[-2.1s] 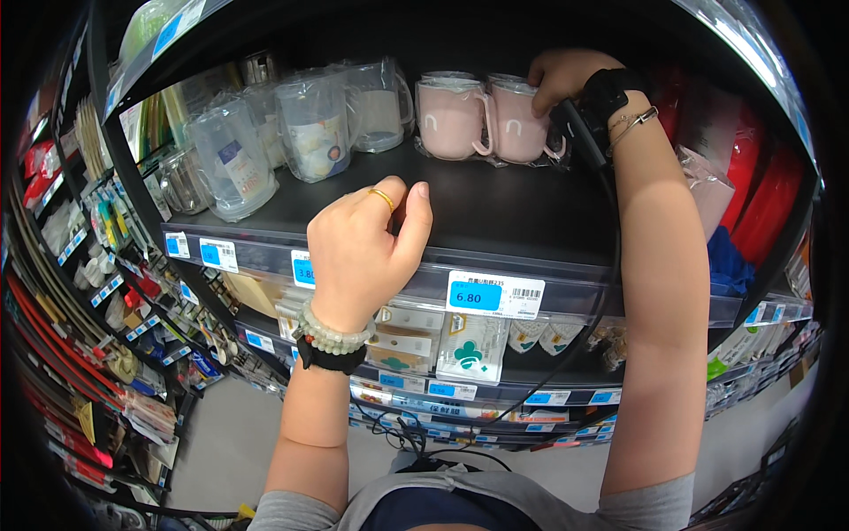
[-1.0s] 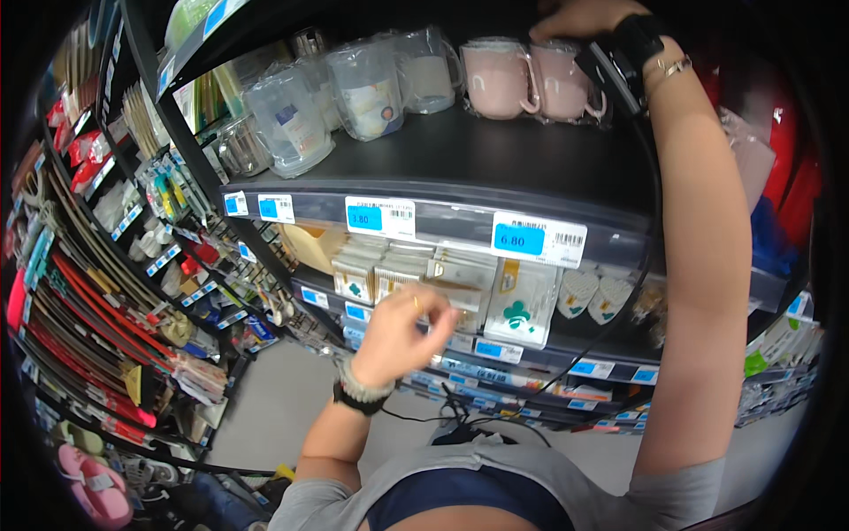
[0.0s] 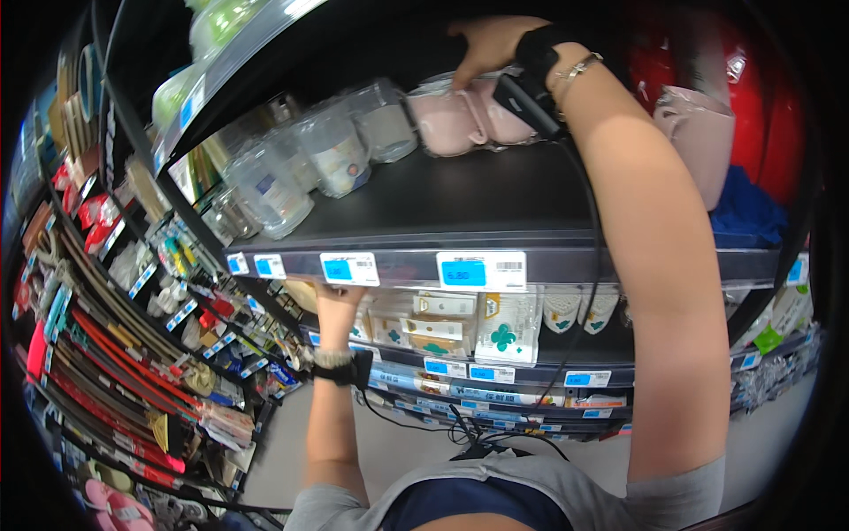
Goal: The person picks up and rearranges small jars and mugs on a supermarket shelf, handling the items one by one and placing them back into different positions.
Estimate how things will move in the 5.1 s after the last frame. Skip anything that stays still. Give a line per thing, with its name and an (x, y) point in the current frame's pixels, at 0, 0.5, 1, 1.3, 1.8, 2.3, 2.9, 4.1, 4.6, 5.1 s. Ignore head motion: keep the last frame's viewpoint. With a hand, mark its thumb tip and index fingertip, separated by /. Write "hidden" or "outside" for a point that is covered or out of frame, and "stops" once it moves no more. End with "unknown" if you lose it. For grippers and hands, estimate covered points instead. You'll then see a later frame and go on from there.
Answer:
pink mug in plastic wrap: hidden (307, 343) (408, 149) (422, 163) (430, 144) (428, 142) (432, 141) (439, 139) stops
left hand: (366, 277)/(338, 258) (332, 362)/(233, 341) (430, 157)/(370, 114) (431, 185)/(371, 134) (390, 200)/(370, 174) (391, 203)/(369, 173) (394, 206)/(373, 177) (418, 308)/(419, 309) (388, 252)/(377, 242) (344, 208)/(345, 224)
right hand: (470, 82)/(470, 31) (396, 93)/(393, 40) (357, 111)/(395, 87) (395, 145)/(396, 105) (403, 135)/(406, 97) (398, 71)/(416, 72) (443, 113)/(452, 111) (410, 42)/(448, 57) (391, 17)/(422, 24) (540, 401)/(543, 371)

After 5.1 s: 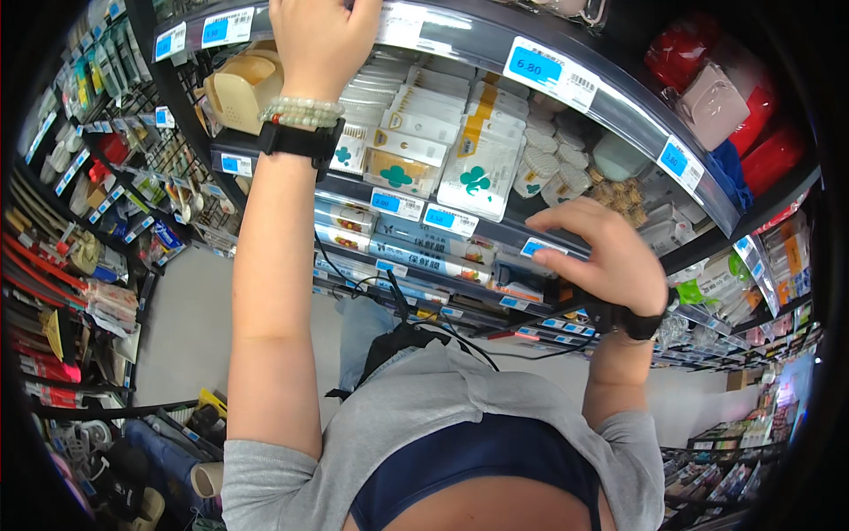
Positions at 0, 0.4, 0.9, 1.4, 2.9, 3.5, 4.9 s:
mint green mug in plastic wrap: (618, 157) (618, 157) (624, 167) (606, 259) (613, 10) outside (606, 3)
right hand: (543, 249)/(544, 218) (625, 166)/(657, 159) (614, 164)/(643, 162) (601, 275)/(616, 263) (609, 5)/(632, 10) outside/(615, 1) (563, 101)/(575, 90)

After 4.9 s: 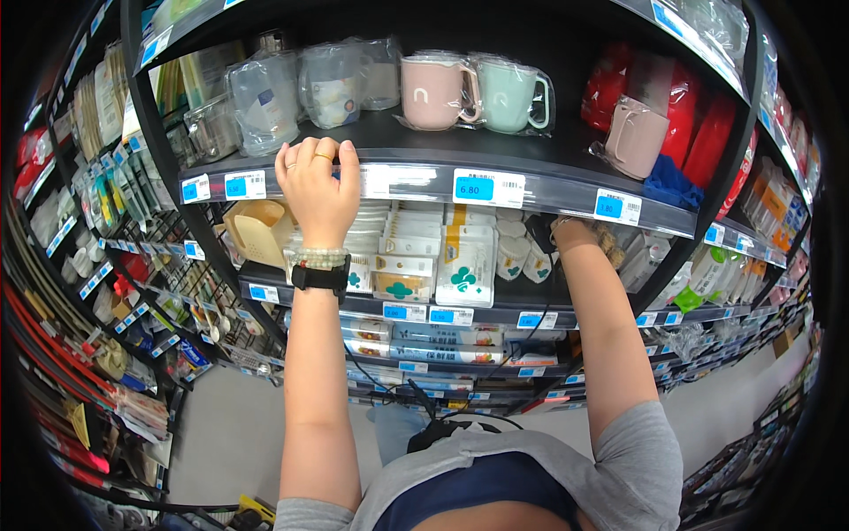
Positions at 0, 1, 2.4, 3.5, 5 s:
pink mug in plastic wrap: hidden (511, 292) (433, 109) (435, 119) (435, 119)
right hand: (523, 182)/(531, 168) (548, 327)/(534, 253) (473, 98)/(457, 78) (592, 201)/(595, 193) (583, 324)/(580, 318)

